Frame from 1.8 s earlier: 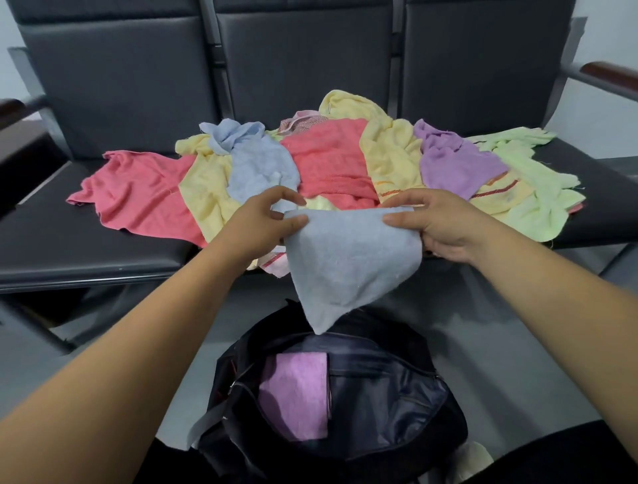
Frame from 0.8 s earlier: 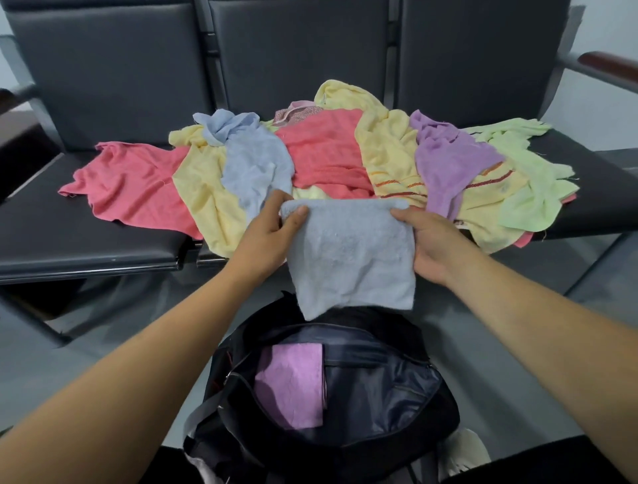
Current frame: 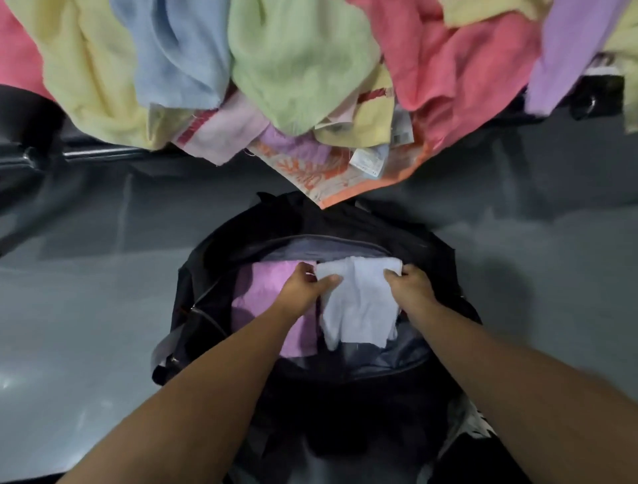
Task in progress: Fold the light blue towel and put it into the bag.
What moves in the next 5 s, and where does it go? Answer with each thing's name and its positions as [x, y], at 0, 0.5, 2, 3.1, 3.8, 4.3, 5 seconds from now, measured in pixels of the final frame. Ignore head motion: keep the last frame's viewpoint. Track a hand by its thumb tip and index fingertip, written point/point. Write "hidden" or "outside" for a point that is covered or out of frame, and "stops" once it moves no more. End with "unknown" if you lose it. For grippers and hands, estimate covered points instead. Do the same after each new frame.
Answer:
light blue towel: [179, 45] [179, 45] outside hidden hidden outside hidden
left hand: [336, 280]/[323, 282] [319, 295]/[309, 297] outside unknown
right hand: [387, 271]/[393, 279] [389, 309]/[394, 303] outside unknown

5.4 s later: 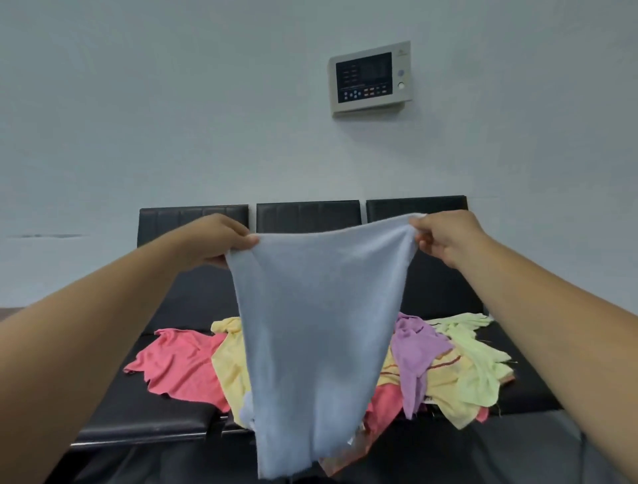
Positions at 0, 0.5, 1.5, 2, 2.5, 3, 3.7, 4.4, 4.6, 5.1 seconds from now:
light blue towel: [317, 339] [332, 371] [311, 388] [328, 394] [318, 396] [322, 404] [341, 444] [327, 433] [339, 425] [324, 417]
left hand: [258, 241]/[257, 253] [283, 249]/[298, 247] [293, 320]/[288, 328] [293, 301]/[276, 299] [297, 286]/[293, 294] [313, 324]/[316, 323] [333, 382]/[336, 375] [331, 388]/[330, 386] [328, 411]/[325, 411] [316, 358]/[321, 360]
right hand: [410, 224]/[414, 223] [367, 245]/[371, 240] [323, 287]/[334, 291] [353, 294]/[362, 298] [343, 295]/[342, 296] [344, 289]/[330, 292] [377, 338]/[377, 335] [337, 373]/[330, 374] [345, 361]/[345, 359] [339, 378]/[332, 382]

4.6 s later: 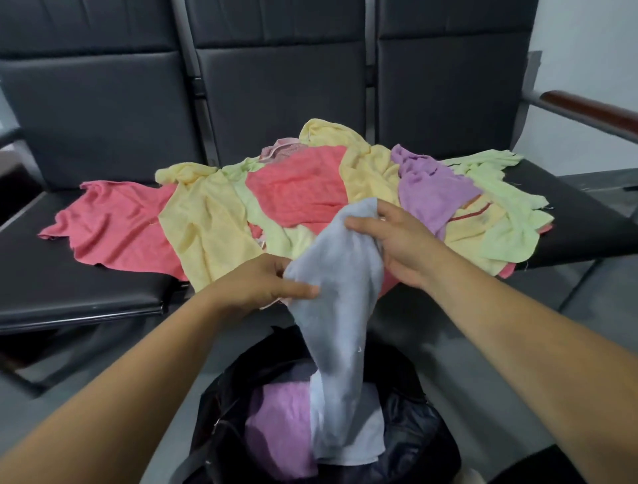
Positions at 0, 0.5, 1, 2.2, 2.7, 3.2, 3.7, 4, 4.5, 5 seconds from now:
light blue towel: [337, 309] [316, 303] [332, 321] [324, 310] [322, 304] [323, 303] [327, 289] [321, 297] [329, 303] [316, 285]
left hand: [321, 292]/[317, 294] [298, 221]/[308, 221] [279, 231]/[284, 247] [273, 237]/[278, 245] [269, 244]/[278, 239] [268, 234]/[274, 228] [267, 227]/[275, 216] [270, 232]/[269, 241] [271, 241]/[271, 234] [271, 220]/[263, 223]
right hand: [346, 221]/[346, 217] [338, 249]/[326, 250] [350, 250]/[346, 247] [363, 229]/[359, 233] [370, 219]/[365, 223] [368, 224]/[362, 221] [366, 216]/[349, 212] [368, 219]/[367, 227] [369, 232]/[365, 227] [358, 244]/[357, 224]

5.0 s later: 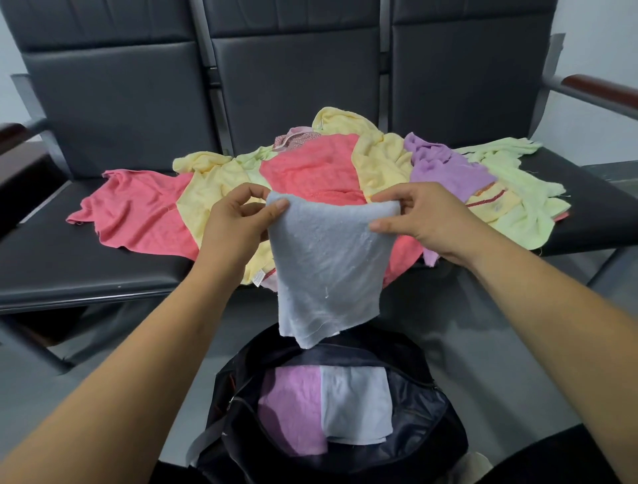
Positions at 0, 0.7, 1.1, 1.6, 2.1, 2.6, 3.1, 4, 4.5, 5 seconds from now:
light blue towel: [328, 264] [368, 284] [361, 264] [371, 278] [345, 261] [355, 271] [352, 271] [347, 316] [357, 394] [351, 398]
left hand: [285, 201]/[278, 204] [323, 266]/[321, 260] [302, 200]/[320, 198] [349, 271]/[356, 264] [299, 205]/[324, 206] [314, 235]/[316, 240] [315, 240]/[313, 250] [322, 274]/[322, 275] [331, 385]/[326, 360] [326, 388]/[313, 383]
right hand: [369, 226]/[369, 207] [363, 195]/[382, 200] [365, 189]/[377, 189] [386, 187]/[376, 193] [372, 210]/[349, 220] [373, 222]/[360, 224] [379, 235]/[381, 228] [367, 297]/[383, 298] [364, 373]/[381, 369] [372, 378]/[386, 387]

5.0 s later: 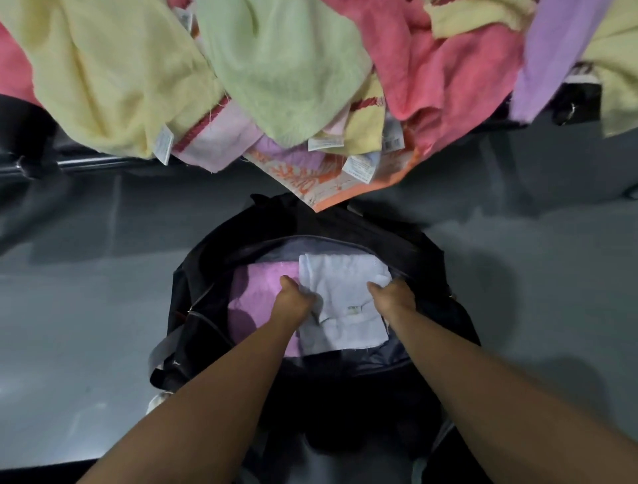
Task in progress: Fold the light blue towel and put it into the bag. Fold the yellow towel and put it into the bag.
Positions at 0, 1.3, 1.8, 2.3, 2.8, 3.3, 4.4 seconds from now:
light blue towel: [342, 302] [345, 313] [353, 315] stops
yellow towel with red and orange stripes: [478, 16] [478, 16] [478, 16] [478, 16] outside hidden hidden
left hand: [311, 293]/[296, 287] [313, 310]/[300, 307] [258, 101]/[266, 106] outside outside unknown
right hand: [370, 282]/[386, 288] [384, 295]/[387, 298] [391, 118]/[397, 132] outside outside unknown

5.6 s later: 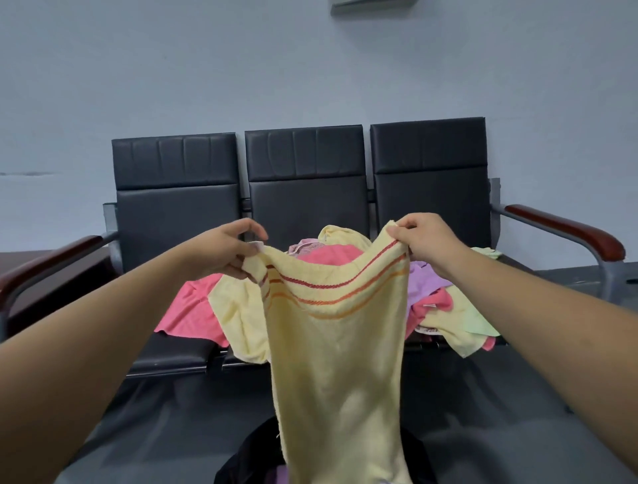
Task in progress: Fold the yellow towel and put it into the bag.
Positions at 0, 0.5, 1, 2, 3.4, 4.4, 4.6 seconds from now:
yellow towel with red and orange stripes: [337, 359] [342, 364] [335, 355] [334, 349] [346, 341] [345, 345] [341, 349]
left hand: [257, 250]/[264, 245] [320, 247]/[317, 251] [312, 289]/[308, 293] [308, 239]/[309, 244] [329, 325]/[336, 328] [309, 297]/[315, 302] [315, 313]/[319, 296]
right hand: [390, 227]/[389, 238] [357, 239]/[336, 243] [346, 234]/[354, 245] [351, 251]/[354, 246] [346, 281]/[344, 282] [351, 307]/[351, 305] [363, 290]/[354, 290]

